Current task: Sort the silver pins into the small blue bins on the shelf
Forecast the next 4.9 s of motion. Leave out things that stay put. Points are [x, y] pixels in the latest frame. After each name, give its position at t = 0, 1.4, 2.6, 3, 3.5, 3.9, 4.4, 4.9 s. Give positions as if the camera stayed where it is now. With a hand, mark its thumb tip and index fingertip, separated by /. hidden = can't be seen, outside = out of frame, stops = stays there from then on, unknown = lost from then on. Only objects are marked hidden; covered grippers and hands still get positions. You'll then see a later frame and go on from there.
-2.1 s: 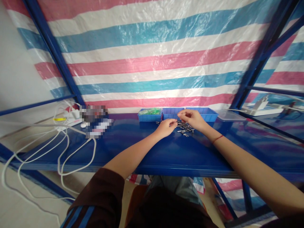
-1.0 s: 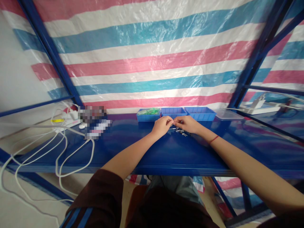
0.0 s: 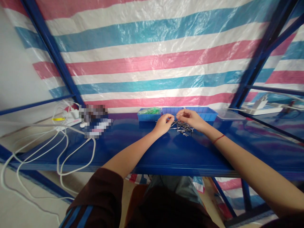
left hand: [173, 118]/[175, 119] [174, 118]/[174, 120] [173, 115]/[174, 114] [174, 118]/[176, 118] [179, 129]/[180, 130] [179, 129]/[178, 132] [174, 123]/[175, 126] [173, 118]/[175, 117]
right hand: [177, 118]/[177, 117] [175, 119]/[174, 119] [177, 116]/[177, 117] [176, 116]/[176, 115] [200, 108]/[201, 105] [187, 113]/[185, 111] [180, 118]/[178, 119] [175, 116]/[175, 117]

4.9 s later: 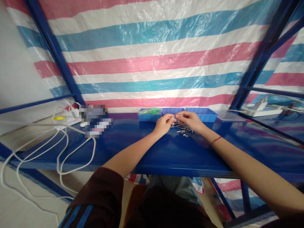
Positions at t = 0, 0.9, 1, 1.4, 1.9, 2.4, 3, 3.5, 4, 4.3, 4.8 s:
silver pin: [175, 117] [175, 117] [175, 117] [190, 111] hidden hidden hidden hidden hidden hidden hidden
silver pin: hidden hidden hidden hidden hidden [174, 123] [174, 118] [174, 119] [188, 112] hidden hidden
left hand: [173, 118]/[175, 117] [174, 118]/[173, 118] [174, 118]/[172, 117] [182, 130]/[181, 125] [179, 131]/[181, 131] [173, 124]/[175, 126] [174, 120]/[173, 119] [173, 120]/[173, 120] [177, 128]/[177, 126] [174, 129]/[174, 131] [174, 120]/[174, 117]
right hand: [175, 116]/[176, 117] [175, 117]/[174, 117] [175, 117]/[174, 119] [189, 110]/[189, 113] [190, 111]/[189, 112] [179, 118]/[180, 118] [174, 120]/[174, 120] [176, 118]/[175, 118] [186, 112]/[188, 115] [190, 111]/[192, 114] [175, 124]/[176, 127]

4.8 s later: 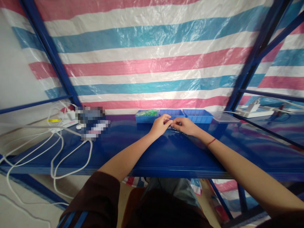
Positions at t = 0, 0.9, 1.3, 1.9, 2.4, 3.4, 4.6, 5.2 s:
silver pin: hidden hidden hidden hidden [172, 124] [172, 118] [196, 109] hidden
left hand: [171, 121]/[171, 119] [169, 119]/[169, 119] [171, 121]/[172, 121] [172, 131]/[173, 133] [171, 123]/[172, 123] [169, 118]/[170, 118] [170, 127]/[170, 127] [167, 122]/[168, 124]
right hand: [172, 125]/[173, 128] [172, 119]/[173, 119] [173, 116]/[174, 118] [191, 114]/[190, 110] [173, 127]/[171, 129] [174, 120]/[173, 120] [195, 110]/[194, 109] [175, 122]/[173, 121]

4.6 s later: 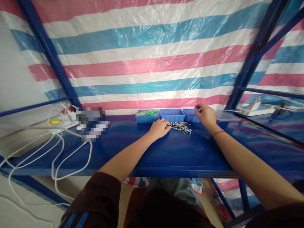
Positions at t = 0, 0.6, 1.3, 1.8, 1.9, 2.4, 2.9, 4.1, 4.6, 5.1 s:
silver pin: hidden [169, 121] [172, 119] [172, 119] [173, 119] [195, 112] hidden hidden hidden hidden
silver pin: hidden hidden hidden hidden hidden hidden [170, 124] [171, 117] [172, 117] hidden
left hand: [170, 127]/[170, 126] [167, 121]/[168, 124] [173, 122]/[173, 123] [171, 119]/[171, 119] [172, 120]/[171, 118] [171, 128]/[169, 126] [169, 128]/[169, 128] [169, 118]/[170, 118] [170, 120]/[171, 119] [161, 128]/[162, 128]
right hand: [195, 109]/[194, 108] [175, 122]/[173, 120] [173, 118]/[174, 119] [174, 121]/[173, 122] [174, 120]/[174, 122] [196, 108]/[192, 111] [174, 125]/[173, 127] [171, 119]/[171, 121] [173, 115]/[174, 117] [195, 111]/[195, 107]

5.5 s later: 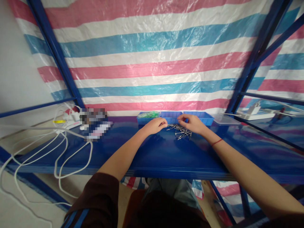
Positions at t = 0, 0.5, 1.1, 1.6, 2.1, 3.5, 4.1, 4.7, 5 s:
silver pin: [166, 123] [171, 121] [173, 120] [172, 120] [170, 119] hidden hidden hidden hidden
left hand: [166, 126]/[167, 127] [171, 119]/[171, 118] [173, 122]/[173, 125] [173, 124]/[173, 124] [173, 123]/[172, 123] [174, 133]/[176, 134] [172, 123]/[172, 121] [172, 123]/[173, 124] [173, 123]/[175, 125]
right hand: [179, 122]/[178, 121] [174, 125]/[173, 128] [175, 120]/[173, 121] [172, 120]/[172, 122] [172, 121]/[170, 121] [182, 115]/[182, 122] [173, 124]/[173, 124] [173, 122]/[172, 122] [173, 121]/[172, 122]

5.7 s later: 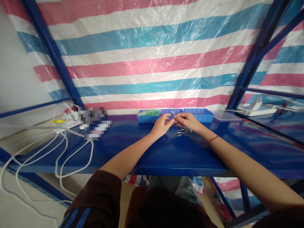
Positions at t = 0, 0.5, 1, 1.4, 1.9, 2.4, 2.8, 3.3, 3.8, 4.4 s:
silver pin: [173, 115] [193, 111] hidden hidden hidden hidden hidden hidden hidden hidden
silver pin: hidden hidden hidden [174, 121] [174, 119] [172, 119] [172, 118] [173, 119] [191, 114] hidden
left hand: [174, 121]/[173, 117] [183, 139]/[186, 138] [177, 132]/[180, 132] [173, 124]/[176, 125] [174, 121]/[175, 123] [175, 122]/[175, 123] [172, 118]/[171, 119] [175, 121]/[172, 119] [183, 138]/[177, 135] [170, 118]/[170, 121]
right hand: [175, 117]/[175, 121] [193, 109]/[191, 113] [178, 118]/[179, 123] [177, 123]/[173, 123] [174, 119]/[174, 119] [173, 120]/[172, 121] [174, 118]/[173, 119] [173, 122]/[172, 125] [190, 110]/[190, 117] [175, 118]/[174, 121]

